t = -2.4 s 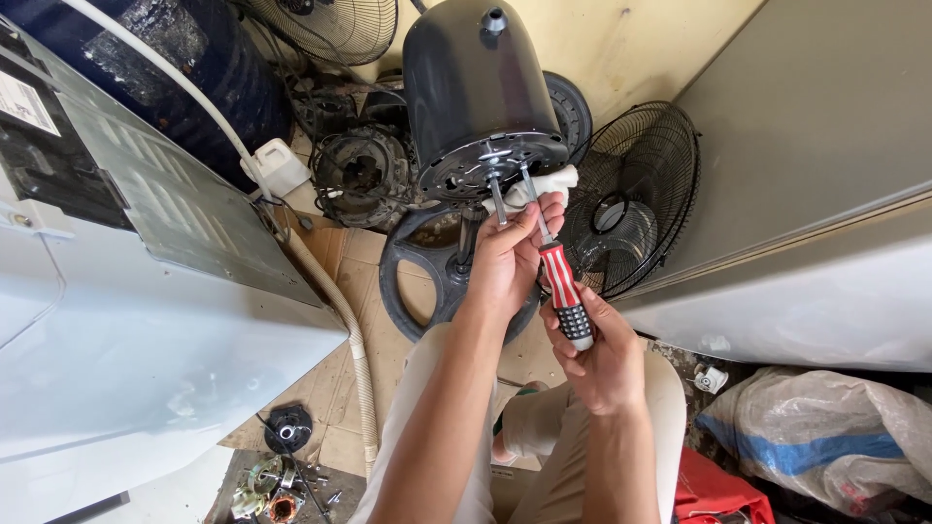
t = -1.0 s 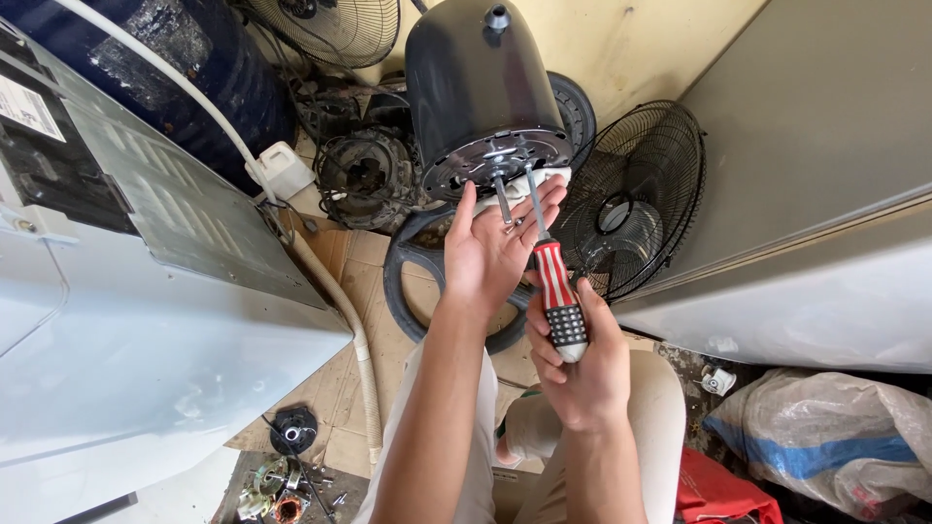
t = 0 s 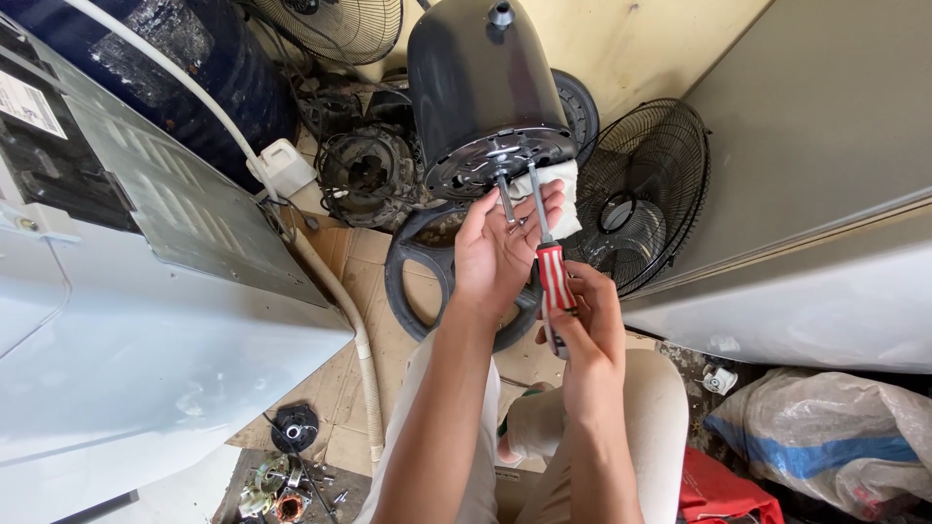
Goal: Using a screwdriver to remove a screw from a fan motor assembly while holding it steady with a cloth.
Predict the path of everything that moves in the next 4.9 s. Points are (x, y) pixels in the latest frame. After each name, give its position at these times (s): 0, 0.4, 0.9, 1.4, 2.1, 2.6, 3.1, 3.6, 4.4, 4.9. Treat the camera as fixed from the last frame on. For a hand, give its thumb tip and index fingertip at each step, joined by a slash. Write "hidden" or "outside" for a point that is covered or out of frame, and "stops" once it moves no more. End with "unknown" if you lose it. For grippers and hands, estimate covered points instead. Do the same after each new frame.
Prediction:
white cloth: (553, 189) (539, 181) stops
left hand: (492, 188)/(539, 184) (516, 194)/(512, 221) (540, 206)/(536, 203) (524, 204)/(513, 213) (527, 204)/(522, 211) (525, 208)/(521, 212) (527, 201)/(536, 200) (528, 196)/(541, 195) (521, 198)/(519, 219) (522, 200)/(530, 205)
right hand: (559, 317)/(566, 266) (544, 304)/(595, 267) (552, 318)/(601, 275) (543, 328)/(559, 285) (560, 332)/(594, 294) (587, 312)/(537, 299) (540, 323)/(594, 289) (561, 323)/(586, 294) (584, 324)/(560, 285) (561, 327)/(556, 284)

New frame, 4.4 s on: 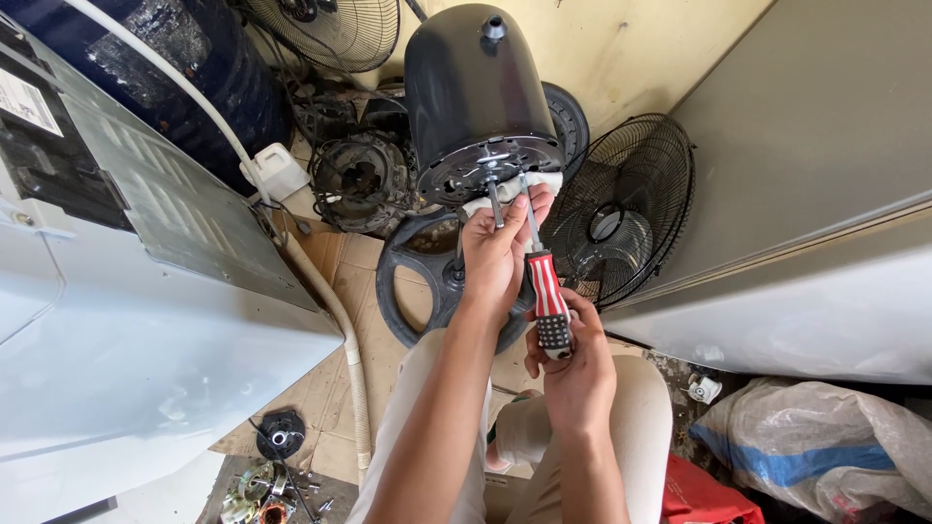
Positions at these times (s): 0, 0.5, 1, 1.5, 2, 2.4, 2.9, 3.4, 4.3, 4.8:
stars-and-stripes screwdriver: (543, 277) (539, 276) (552, 275) (554, 276) (542, 275) (544, 277) (548, 279) (557, 282) (553, 281) (561, 283)
left hand: (518, 204)/(516, 224) (519, 206)/(526, 211) (518, 205)/(498, 237) (522, 204)/(520, 220) (518, 204)/(497, 234) (517, 197)/(534, 206) (496, 206)/(529, 193) stops
right hand: (578, 327)/(555, 290) (556, 331)/(551, 288) (544, 321)/(580, 293) (552, 330)/(577, 297) (533, 325)/(557, 291) (530, 328)/(567, 292) (538, 328)/(563, 296) (552, 331)/(573, 299) (550, 330)/(569, 297) (558, 333)/(578, 302)

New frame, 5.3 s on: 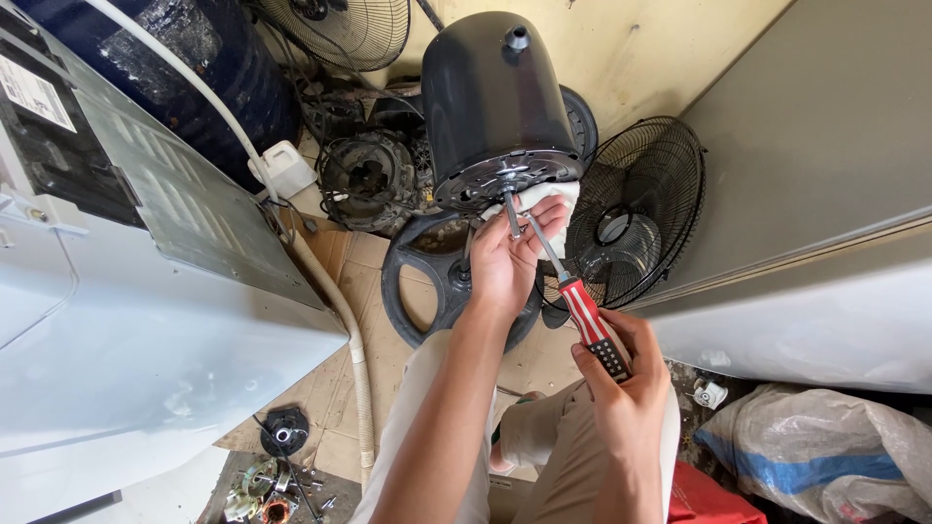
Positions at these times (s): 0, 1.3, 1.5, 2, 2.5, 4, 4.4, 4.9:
stars-and-stripes screwdriver: (577, 298) (613, 307) (572, 294) (546, 284) stops
left hand: (510, 200)/(543, 200) (503, 207)/(524, 206) (493, 206)/(532, 205) (492, 203)/(530, 202) (490, 203)/(527, 205) (498, 205)/(526, 207) stops
right hand: (578, 353)/(600, 315) (624, 364)/(642, 321) (573, 345)/(592, 314) (540, 334)/(567, 304) stops

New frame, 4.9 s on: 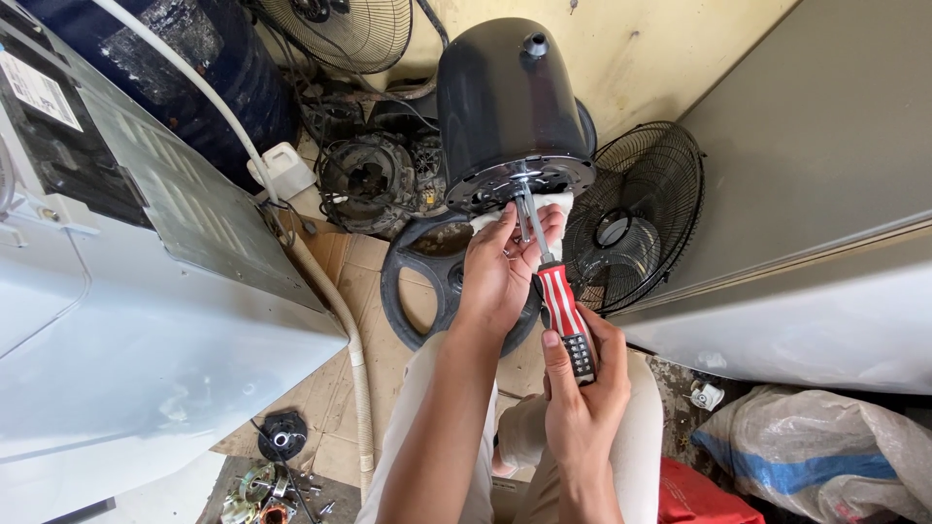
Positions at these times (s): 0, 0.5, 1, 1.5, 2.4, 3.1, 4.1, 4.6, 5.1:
stars-and-stripes screwdriver: (555, 288) (546, 284) (548, 279) (548, 279) (558, 279) (553, 282) (551, 283) (535, 295) (537, 293)
left hand: (506, 211)/(532, 210) (506, 210)/(537, 210) (509, 210)/(541, 213) (507, 209)/(538, 209) (504, 209)/(532, 206) (503, 204)/(531, 207) (513, 217)/(510, 228) (507, 219)/(523, 213) (507, 216)/(527, 211)
right hand: (550, 336)/(575, 310) (564, 337)/(555, 300) (556, 327)/(560, 296) (549, 327)/(556, 296) (563, 357)/(589, 303) (548, 340)/(570, 313) (541, 346)/(604, 302) (563, 348)/(534, 319) (560, 348)/(538, 315)

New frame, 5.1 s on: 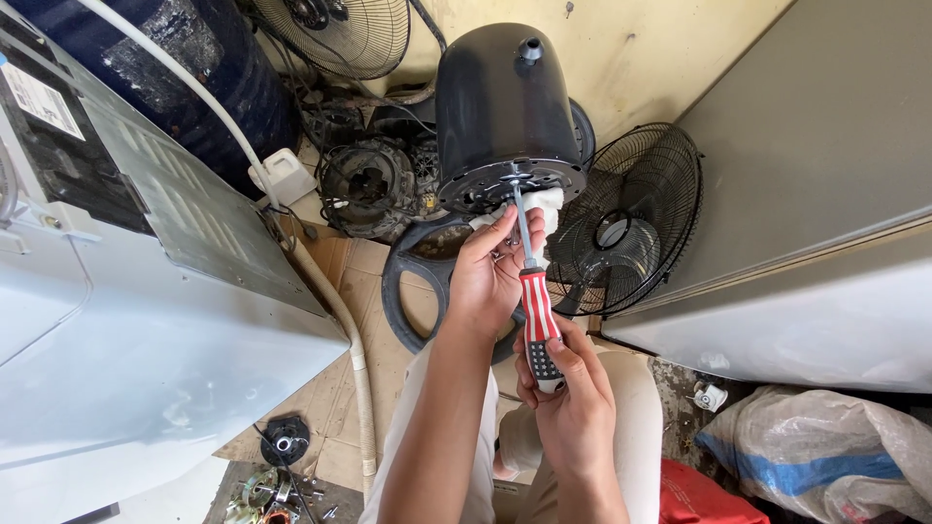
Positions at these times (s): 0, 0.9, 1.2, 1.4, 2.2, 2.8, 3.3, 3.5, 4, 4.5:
white cloth: (536, 205) (534, 205) (535, 203) (536, 204) (543, 207) (540, 201) (474, 227) (486, 203) (491, 195) (491, 192)
left hand: (504, 216)/(525, 211) (504, 217)/(525, 211) (504, 217)/(525, 211) (501, 212)/(523, 211) (492, 207)/(539, 215) (515, 215)/(531, 215) (445, 206)/(477, 225) (466, 198)/(512, 203) (510, 193)/(528, 194) (506, 194)/(521, 202)
right hand: (559, 347)/(536, 314) (555, 346)/(534, 312) (557, 344)/(538, 311) (557, 343)/(541, 310) (521, 354)/(562, 314) (561, 341)/(556, 302) (515, 343)/(548, 315) (516, 343)/(552, 314) (517, 357)/(567, 314) (548, 344)/(547, 314)

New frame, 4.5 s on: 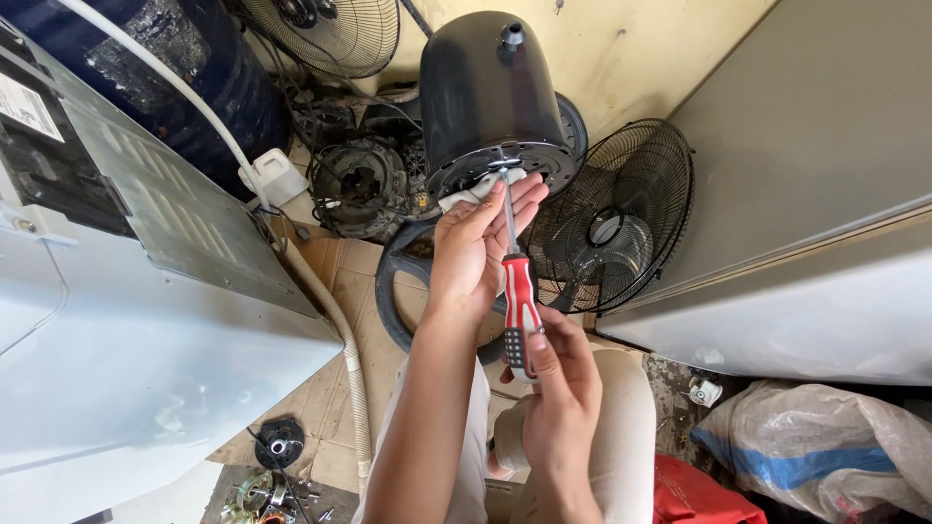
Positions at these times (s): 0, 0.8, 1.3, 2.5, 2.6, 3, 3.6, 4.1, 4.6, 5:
left hand: (494, 191)/(509, 199) (497, 194)/(518, 192) (498, 190)/(518, 187) (503, 195)/(518, 193) (508, 196)/(523, 191) (505, 192)/(525, 187) (504, 194)/(526, 192) (505, 197)/(524, 186) (504, 194)/(514, 202) (503, 195)/(524, 193)
right hand: (537, 340)/(536, 310) (513, 337)/(552, 307) (519, 347)/(550, 309) (515, 348)/(569, 311) (528, 348)/(580, 314) (529, 352)/(541, 306) (543, 345)/(546, 304) (528, 355)/(575, 306) (523, 339)/(525, 312) (520, 350)/(530, 307)

